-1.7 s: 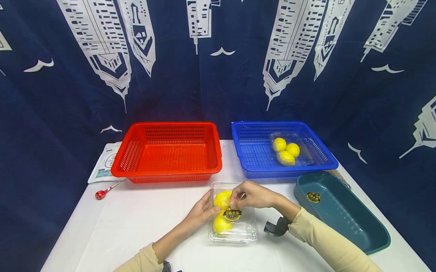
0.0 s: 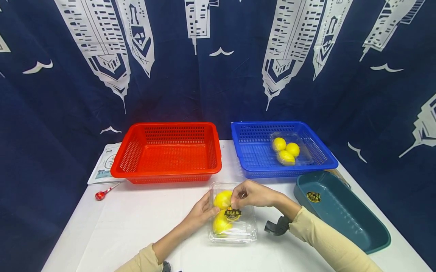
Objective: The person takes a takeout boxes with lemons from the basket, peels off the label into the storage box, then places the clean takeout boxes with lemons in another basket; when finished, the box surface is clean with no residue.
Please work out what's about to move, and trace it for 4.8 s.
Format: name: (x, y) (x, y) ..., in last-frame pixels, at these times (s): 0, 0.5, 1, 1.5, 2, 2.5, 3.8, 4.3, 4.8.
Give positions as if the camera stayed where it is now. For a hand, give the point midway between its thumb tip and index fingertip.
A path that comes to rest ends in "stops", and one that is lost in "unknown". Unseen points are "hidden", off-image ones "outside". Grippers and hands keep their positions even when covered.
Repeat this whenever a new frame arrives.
black and gold oval label: (232, 213) (233, 213) (233, 213) (232, 212) (233, 213) (233, 212) (234, 211) (234, 205) (245, 202)
right hand: (238, 208) (238, 207) (238, 207) (238, 207) (239, 207) (240, 206) (241, 203) (239, 202) (251, 199)

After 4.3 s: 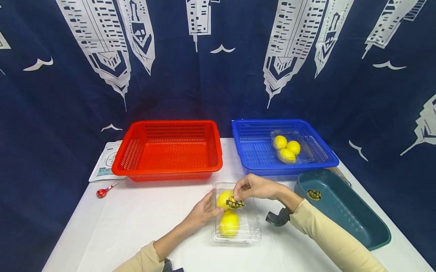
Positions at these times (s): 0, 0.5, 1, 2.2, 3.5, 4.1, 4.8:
black and gold oval label: (235, 203) (246, 200) (276, 195) (327, 205) (325, 205) (325, 205) (328, 208)
right hand: (240, 199) (252, 197) (284, 195) (335, 207) (333, 209) (330, 203) (313, 190)

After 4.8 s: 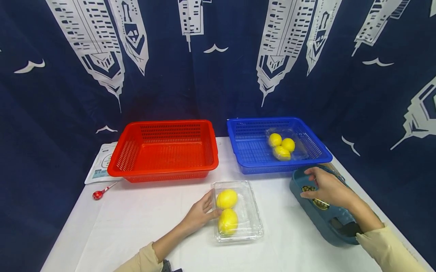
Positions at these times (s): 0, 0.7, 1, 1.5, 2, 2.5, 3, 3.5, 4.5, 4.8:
left hand: (222, 199) (222, 200) (220, 199) (220, 199) (220, 199) (221, 199) (218, 193) (227, 180) (249, 154) (250, 152)
right hand: (307, 186) (259, 198) (257, 198) (253, 200) (250, 196) (252, 197) (253, 197) (255, 197) stops

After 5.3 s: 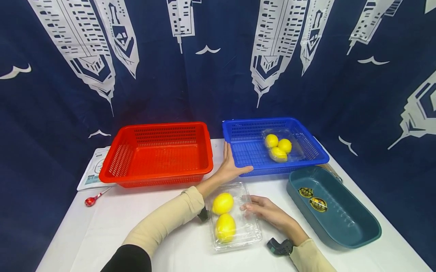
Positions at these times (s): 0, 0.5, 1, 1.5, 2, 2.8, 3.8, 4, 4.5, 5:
clear plastic takeout box with two lemons: (234, 215) (235, 216) (246, 218) (265, 208) (264, 172) (255, 137) (250, 140) (250, 142) (250, 148) (250, 148)
right hand: (251, 201) (251, 203) (262, 203) (278, 190) (277, 158) (270, 126) (264, 131) (264, 132) (262, 136) (262, 142)

